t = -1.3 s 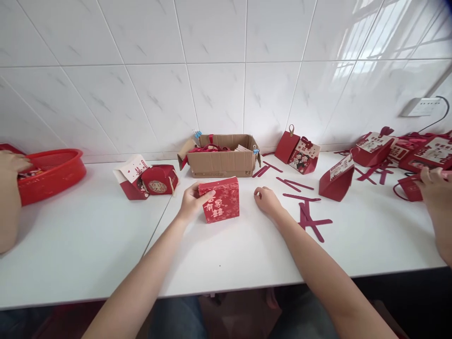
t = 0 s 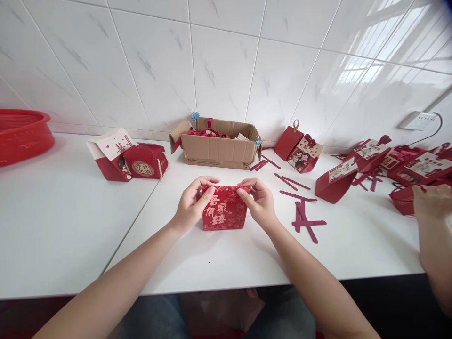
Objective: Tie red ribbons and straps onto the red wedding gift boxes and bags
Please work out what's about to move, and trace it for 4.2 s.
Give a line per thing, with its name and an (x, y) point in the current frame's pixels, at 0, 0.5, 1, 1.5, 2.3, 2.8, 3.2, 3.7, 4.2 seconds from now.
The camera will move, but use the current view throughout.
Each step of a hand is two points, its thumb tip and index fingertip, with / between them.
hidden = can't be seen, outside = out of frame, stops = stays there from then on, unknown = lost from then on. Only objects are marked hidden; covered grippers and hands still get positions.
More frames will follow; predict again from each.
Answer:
dark red leather strap: (298, 197) (298, 197) (298, 197) (308, 197) (282, 175) (248, 213) (245, 208) (239, 201) (240, 205)
left hand: (216, 190)/(215, 190) (220, 192)/(215, 190) (221, 194)/(216, 191) (220, 193)/(215, 190) (223, 193)/(219, 183) (225, 193)/(222, 191) (228, 193)/(220, 194) (221, 190)/(212, 191) (223, 191)/(213, 194)
right hand: (240, 189)/(243, 192) (289, 170)/(288, 165) (300, 188)/(297, 187) (284, 182)/(281, 178) (277, 172)/(275, 176) (239, 197)/(239, 205) (237, 197)/(239, 206) (265, 189)/(260, 188) (257, 189)/(255, 191)

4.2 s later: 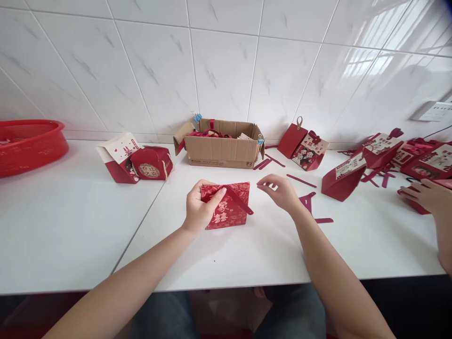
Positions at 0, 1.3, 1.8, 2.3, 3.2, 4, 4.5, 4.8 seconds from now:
red floral gift box with gold characters: (227, 205) (235, 214) (243, 210) (244, 207) (236, 213) (230, 215) (232, 215) (237, 216)
dark red leather strap: (239, 201) (238, 199) (238, 196) (235, 194) (238, 185) (228, 196) (230, 203) (233, 205)
left hand: (224, 189)/(215, 192) (233, 204)/(230, 200) (243, 203)/(227, 181) (225, 204)/(216, 215) (235, 181)/(242, 180) (230, 197)/(234, 190) (233, 203)/(240, 199) (235, 205)/(242, 205)
right hand: (259, 187)/(257, 189) (238, 197)/(243, 192) (243, 192)/(249, 197) (249, 188)/(253, 192) (245, 208)/(246, 207) (242, 213)/(243, 212) (243, 211)/(245, 211) (241, 208)/(248, 198)

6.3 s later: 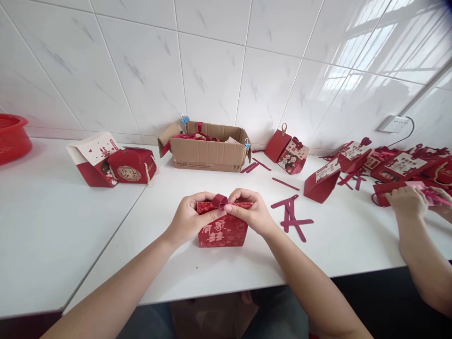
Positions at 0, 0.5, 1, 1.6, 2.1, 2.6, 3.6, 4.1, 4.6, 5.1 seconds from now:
red floral gift box with gold characters: (222, 227) (222, 227) (222, 228) (225, 218) (230, 218) (224, 223) stops
dark red leather strap: (220, 201) (220, 201) (219, 203) (218, 223) (219, 227) (216, 217) (217, 206) (217, 200) (217, 199) (217, 196)
left hand: (226, 210)/(222, 206) (226, 209)/(223, 205) (226, 209)/(222, 207) (222, 217)/(223, 219) (222, 217)/(225, 221) (220, 212)/(222, 214) (226, 209)/(221, 209) (226, 207)/(218, 202) (226, 205)/(219, 199) (225, 205)/(216, 195)
right hand: (223, 210)/(231, 208) (223, 209)/(231, 208) (226, 209)/(231, 209) (225, 224)/(227, 214) (226, 226)/(223, 218) (225, 218)/(223, 212) (228, 209)/(228, 209) (228, 208)/(228, 207) (227, 207)/(228, 206) (226, 211)/(230, 203)

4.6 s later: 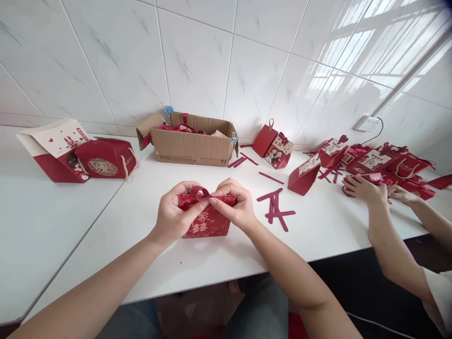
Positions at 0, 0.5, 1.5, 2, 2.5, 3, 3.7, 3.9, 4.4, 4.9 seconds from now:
red floral gift box with gold characters: (207, 218) (206, 217) (206, 216) (206, 216) (210, 210) (271, 187) (314, 199) (316, 199) (311, 193) (306, 179)
dark red leather strap: (200, 193) (200, 190) (207, 184) (212, 187) (220, 181) (305, 160) (333, 177) (336, 177) (330, 170) hidden
left hand: (210, 199)/(203, 193) (208, 199)/(200, 190) (210, 183)/(207, 185) (197, 169)/(201, 174) (183, 180)/(180, 179) stops
right hand: (210, 201)/(212, 200) (209, 205)/(214, 197) (211, 200)/(217, 196) (210, 199)/(218, 198) (216, 192)/(224, 194) (292, 170)/(298, 173) (320, 191)/(335, 188) (314, 215)/(333, 207) (309, 210)/(316, 213) (303, 194)/(308, 195)

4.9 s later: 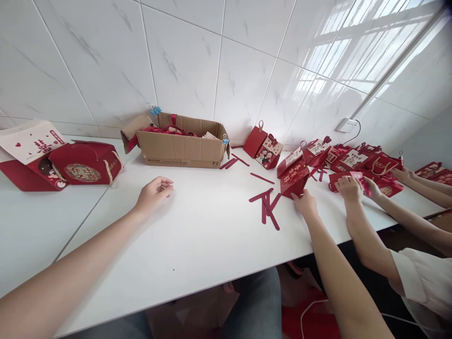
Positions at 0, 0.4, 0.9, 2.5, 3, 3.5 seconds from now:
bunch of dark red leather straps: (267, 206) (267, 205) (244, 190) (232, 180) stops
right hand: (293, 193)/(297, 194) (281, 192)/(285, 190) (235, 181)/(245, 175) (233, 150)/(234, 147) (223, 148)/(222, 142) (223, 152)/(221, 151)

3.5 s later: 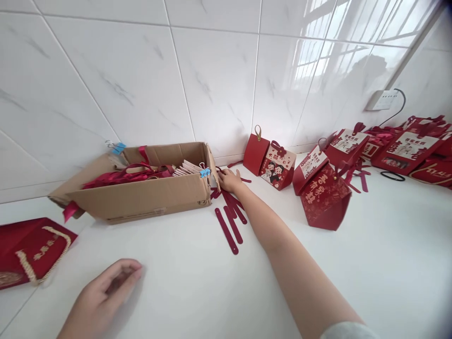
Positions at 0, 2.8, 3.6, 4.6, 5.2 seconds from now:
right hand: (217, 178)/(217, 175) (237, 231)/(245, 211) (149, 329)/(172, 294) unknown

